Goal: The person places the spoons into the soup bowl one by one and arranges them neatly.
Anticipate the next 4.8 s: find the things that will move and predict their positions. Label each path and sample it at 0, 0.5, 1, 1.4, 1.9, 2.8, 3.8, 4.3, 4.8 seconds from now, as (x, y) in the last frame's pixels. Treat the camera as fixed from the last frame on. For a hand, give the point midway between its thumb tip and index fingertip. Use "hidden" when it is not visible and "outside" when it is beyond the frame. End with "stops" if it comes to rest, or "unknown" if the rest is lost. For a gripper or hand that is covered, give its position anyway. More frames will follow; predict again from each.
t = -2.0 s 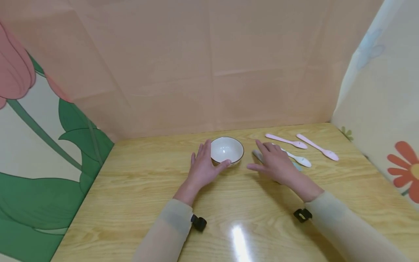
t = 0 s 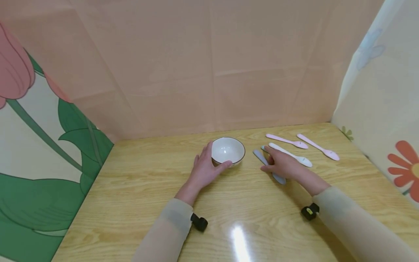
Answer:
pale blue plastic spoon: (269, 166) (269, 166) (269, 167) (271, 163) (267, 157) (256, 136) (233, 138) (228, 143) (226, 146)
right hand: (269, 158) (271, 158) (273, 158) (275, 156) (270, 148) (263, 124) (240, 126) (234, 131) (232, 134)

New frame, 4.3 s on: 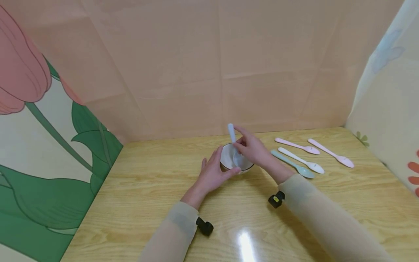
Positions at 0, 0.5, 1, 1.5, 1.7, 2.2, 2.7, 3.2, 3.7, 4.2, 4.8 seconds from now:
right hand: (241, 134) (239, 137) (238, 139) (238, 141) (239, 140) (242, 137) (255, 137) (274, 139) (284, 144) (290, 150) (293, 155)

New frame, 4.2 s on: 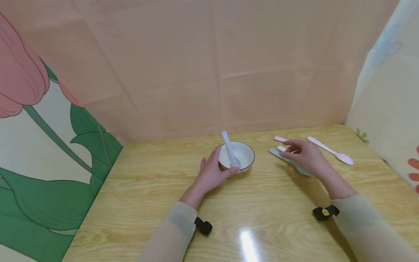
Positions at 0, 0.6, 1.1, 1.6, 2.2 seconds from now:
right hand: (289, 148) (292, 153) (292, 154) stops

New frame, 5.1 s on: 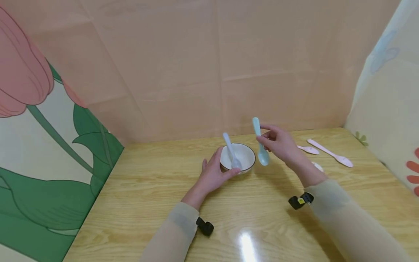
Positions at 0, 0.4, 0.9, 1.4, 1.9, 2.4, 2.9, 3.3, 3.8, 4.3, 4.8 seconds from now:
mint green plastic spoon: (261, 141) (251, 142) (242, 145) (237, 148) (236, 150) stops
right hand: (265, 132) (256, 133) (248, 136) (244, 138) (242, 140) stops

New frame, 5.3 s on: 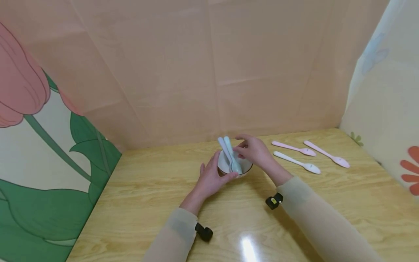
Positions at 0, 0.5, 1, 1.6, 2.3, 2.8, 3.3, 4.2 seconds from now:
right hand: (242, 144) (256, 140) (277, 140) (291, 143) (298, 150) (298, 153) (299, 155) (299, 159)

